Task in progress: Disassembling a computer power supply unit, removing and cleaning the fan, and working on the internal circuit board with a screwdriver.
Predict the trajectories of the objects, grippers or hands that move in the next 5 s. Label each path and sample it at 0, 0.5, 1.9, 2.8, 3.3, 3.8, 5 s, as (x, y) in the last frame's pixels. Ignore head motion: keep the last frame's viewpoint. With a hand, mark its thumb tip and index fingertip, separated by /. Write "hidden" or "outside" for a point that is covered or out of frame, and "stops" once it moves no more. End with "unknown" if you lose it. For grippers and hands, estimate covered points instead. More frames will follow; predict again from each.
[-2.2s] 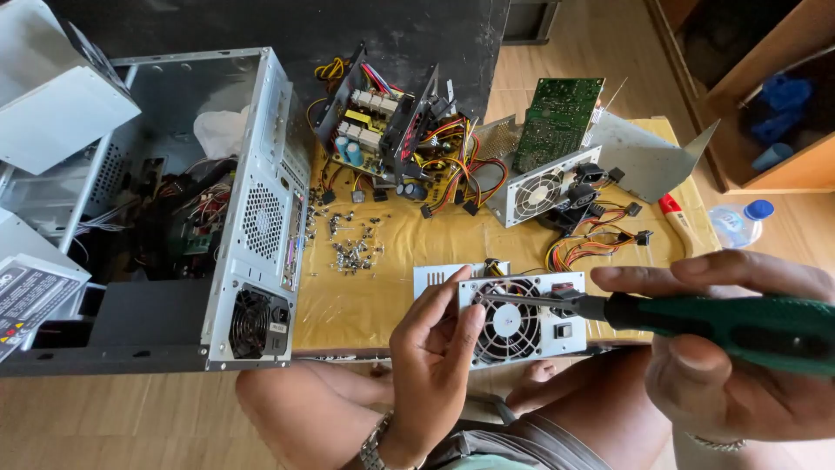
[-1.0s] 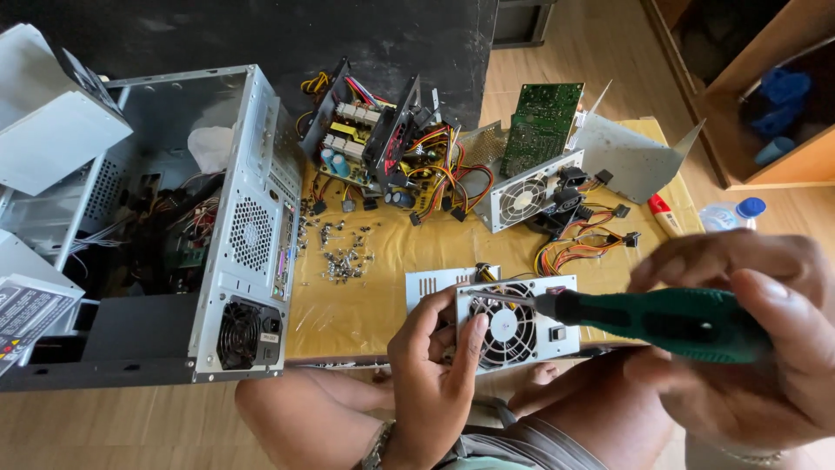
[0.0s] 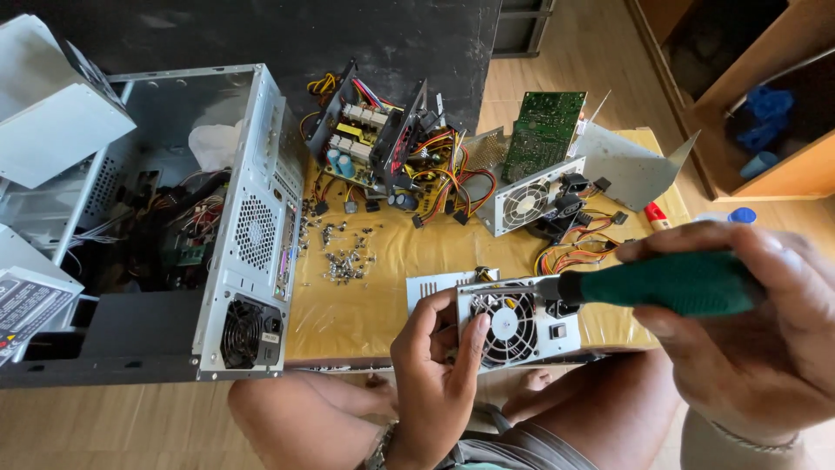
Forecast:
green-handled screwdriver: (620, 285) (568, 284) (634, 289) stops
open power supply chassis with circuit board: (509, 319) (494, 316) (466, 300) (477, 284) (471, 278) (497, 286) (497, 286)
black cooling fan: (504, 325) (480, 322) (430, 319) (434, 298) (429, 292) (443, 270) (461, 277)
wooden paintbrush with red tip: (658, 218) (658, 218) (658, 218) (658, 218) (658, 218) (658, 218) (721, 258)
left hand: (482, 318)/(473, 308) (446, 304)/(432, 288) (379, 280)/(383, 278) (393, 271)/(400, 260) (366, 270)/(364, 255) (446, 326)/(398, 258) (413, 251)/(470, 230)
right hand: (649, 314)/(748, 233) (590, 344)/(651, 237) (626, 301)/(656, 292) (540, 306)/(541, 297) (444, 322)/(448, 308) (475, 282)/(472, 289) (713, 297)/(745, 275)

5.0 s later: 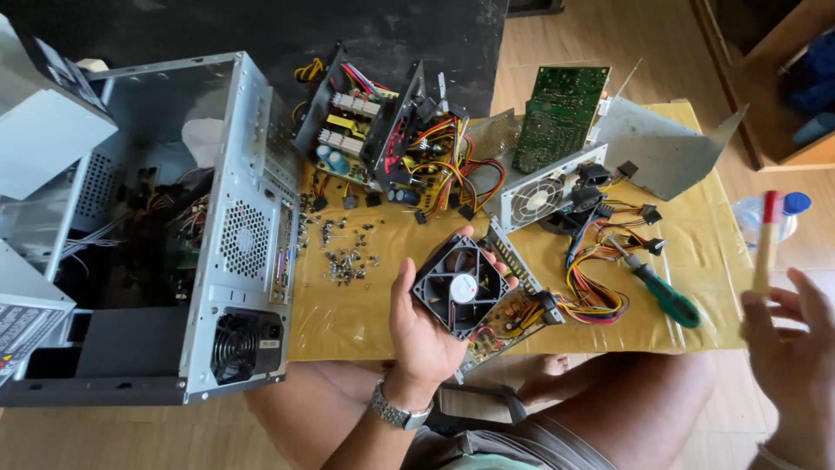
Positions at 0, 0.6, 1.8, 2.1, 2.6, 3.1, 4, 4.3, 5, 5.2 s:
black cooling fan: (461, 286) (459, 297) (455, 303) (452, 309) (463, 314) (462, 306) (450, 311) (448, 311) (455, 312) (459, 314)
wooden paintbrush with red tip: (763, 255) (588, 277) (559, 368) (589, 322) (578, 338) (567, 357) (561, 380) (523, 419) (558, 346) (588, 302)
left hand: (407, 259)/(471, 233) (435, 283)/(458, 244) (418, 282)/(455, 255) (412, 288)/(450, 257) (442, 293)/(473, 257) (443, 287)/(472, 257) (413, 288)/(451, 260) (410, 288)/(446, 263) (429, 285)/(462, 254) (431, 292)/(462, 258)
right hand: (751, 298)/(792, 273) (523, 287)/(542, 262) (498, 364)/(486, 350) (519, 308)/(523, 280) (504, 328)/(493, 324) (483, 341)/(490, 346) (503, 361)/(494, 356) (485, 404)/(467, 370) (486, 329)/(490, 333) (514, 293)/(514, 269)

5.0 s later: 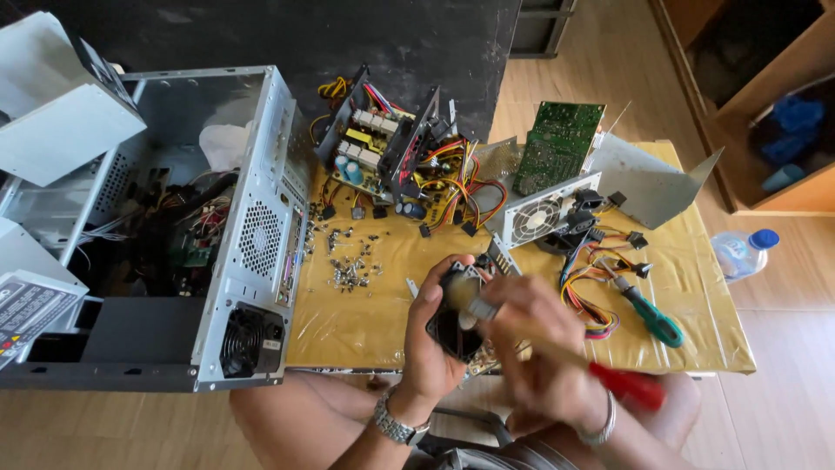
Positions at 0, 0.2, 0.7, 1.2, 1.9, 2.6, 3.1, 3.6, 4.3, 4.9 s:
black cooling fan: (459, 313) (463, 315) (453, 309) (496, 353) (464, 308) (468, 312) (462, 313) (457, 314) (467, 321) (473, 317)
wooden paintbrush with red tip: (555, 347) (583, 309) (573, 331) (580, 322) (558, 345) (575, 331) (571, 345) (582, 336) (568, 355) (660, 459)
left hand: (436, 287)/(467, 261) (439, 292)/(468, 264) (422, 287)/(453, 261) (545, 381)/(535, 278) (435, 307)/(475, 256) (441, 298)/(479, 278) (427, 297)/(468, 266) (419, 298)/(462, 264) (437, 302)/(475, 273) (439, 300)/(479, 273)
right hand: (491, 325)/(494, 330) (517, 295)/(517, 273) (513, 313)/(517, 302) (547, 337)/(524, 315) (496, 350)/(493, 338) (507, 299)/(515, 291) (513, 313)/(513, 294) (517, 318)/(520, 301) (497, 343)/(505, 340) outside/(543, 454)

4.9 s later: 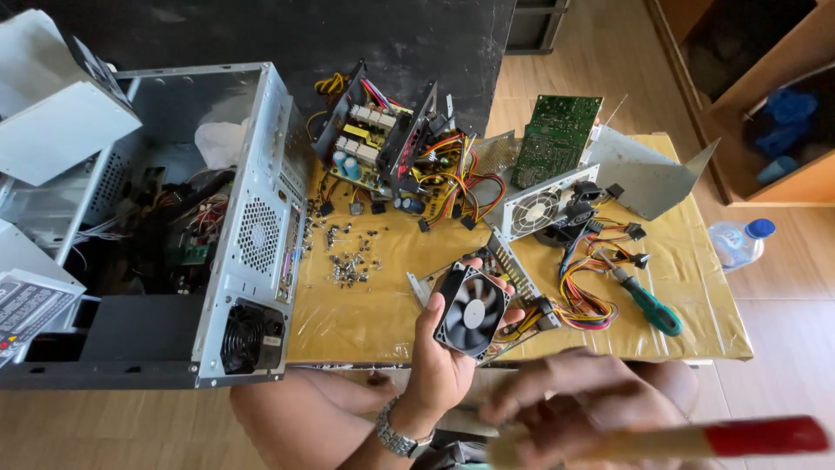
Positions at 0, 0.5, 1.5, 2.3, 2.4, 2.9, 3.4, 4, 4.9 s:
black cooling fan: (471, 312) (475, 321) (460, 307) (487, 337) (485, 339) (466, 334) (467, 328) (461, 338) (441, 327)
wooden paintbrush with red tip: (659, 443) (740, 433) (606, 322) (625, 381) (611, 338) (586, 353) (568, 372) (582, 362) (585, 360)
left hand: (437, 296)/(476, 268) (442, 312)/(479, 271) (483, 330)/(480, 266) (499, 373)/(499, 276) (494, 372)/(503, 276) (481, 374)/(467, 257) (445, 329)/(468, 263) (433, 319)/(463, 269) (392, 302)/(434, 273)
right hand: (570, 456)/(543, 443) (655, 449)/(635, 419) (535, 317)/(531, 304) (538, 365)/(526, 348) (538, 327)/(535, 310) (515, 338)/(512, 317) (505, 367)/(491, 352) (503, 373)/(493, 347) (512, 352)/(508, 332)

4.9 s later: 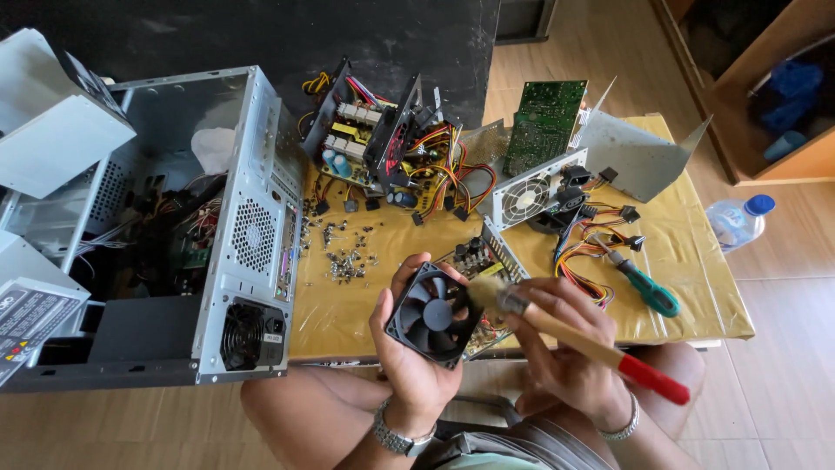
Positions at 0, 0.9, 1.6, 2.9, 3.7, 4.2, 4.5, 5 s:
black cooling fan: (434, 315) (423, 306) (449, 305) (437, 286) (440, 295) (438, 297) (432, 296) (460, 319)
wooden paintbrush with red tip: (577, 342) (521, 403) (551, 400) (542, 376) (540, 393) (581, 327) (575, 325) (605, 307)
left hand: (385, 292)/(426, 262) (370, 286)/(419, 264) (414, 305)/(459, 275) (397, 260)/(430, 256) (421, 277)/(434, 245) (416, 276)/(429, 239) (424, 282)/(425, 258) (456, 299)/(459, 278)
right hand: (505, 337)/(500, 318) (506, 398)/(470, 344) (487, 366)/(492, 338) (503, 359)/(499, 331) (490, 355)/(482, 333) (519, 317)/(515, 299) (508, 314)/(502, 294) (526, 303)/(522, 282)

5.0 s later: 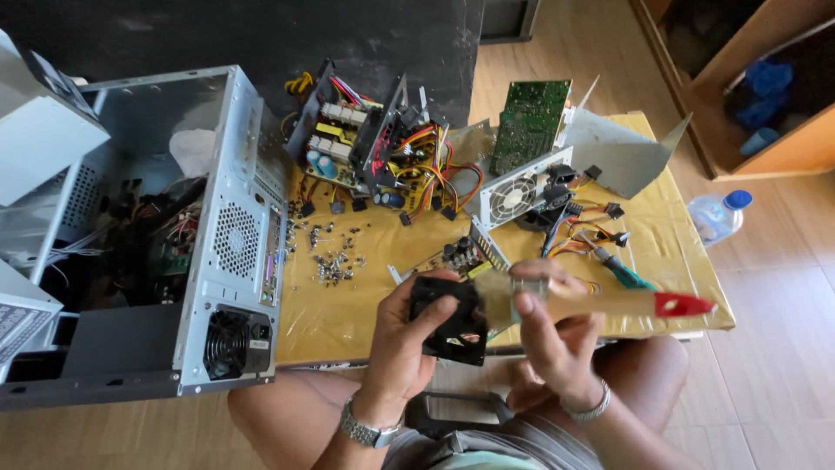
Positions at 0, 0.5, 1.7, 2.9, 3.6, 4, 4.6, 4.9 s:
black cooling fan: (450, 320) (439, 318) (451, 317) (489, 343) (483, 334) (462, 300) (459, 297) (454, 306)
wooden paintbrush with red tip: (594, 303) (584, 304) (594, 302) (607, 308) (589, 294) (559, 343) (563, 345) (577, 319)
left hand: (446, 300)/(448, 278) (467, 321)/(460, 288) (475, 313)/(435, 285) (523, 354)/(507, 294) (509, 331)/(491, 310) (445, 297)/(449, 301) (441, 309)/(445, 270) (437, 318)/(446, 274)
right hand: (517, 302)/(512, 281) (516, 319)/(501, 296) (528, 326)/(509, 319) (521, 329)/(539, 305) (510, 316)/(525, 298) (478, 329)/(498, 316) (479, 328)/(488, 312) (493, 317)/(491, 298)

